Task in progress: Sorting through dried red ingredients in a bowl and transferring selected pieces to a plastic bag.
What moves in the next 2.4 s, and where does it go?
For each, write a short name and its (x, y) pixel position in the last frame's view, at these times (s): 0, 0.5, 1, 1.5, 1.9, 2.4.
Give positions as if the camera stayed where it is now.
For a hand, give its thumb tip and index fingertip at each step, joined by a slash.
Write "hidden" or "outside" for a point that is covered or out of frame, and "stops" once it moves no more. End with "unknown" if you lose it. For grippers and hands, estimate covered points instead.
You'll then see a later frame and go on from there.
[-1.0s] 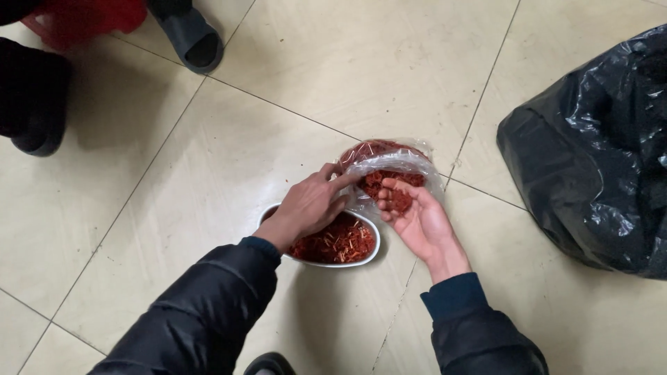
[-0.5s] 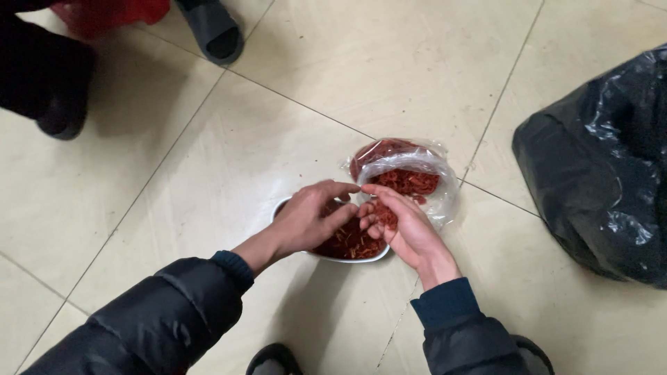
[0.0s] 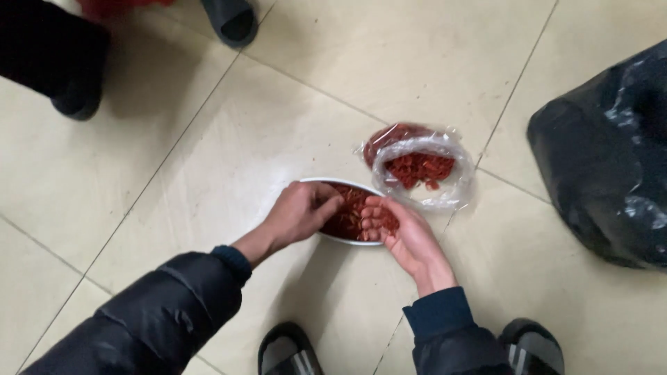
handful of dried red chili pieces: (389, 222) (379, 219) (373, 215) (378, 211) (383, 210) (365, 209)
left hand: (338, 203)/(340, 205) (331, 208)/(337, 200) (355, 221)/(347, 220) (342, 209)/(328, 212) (324, 212)/(322, 210) (352, 218)/(341, 218)
right hand: (388, 197)/(370, 198) (379, 199)/(367, 189) (375, 196)/(358, 183) (387, 195)/(372, 184) (395, 192)/(380, 191) (370, 192)/(367, 191)

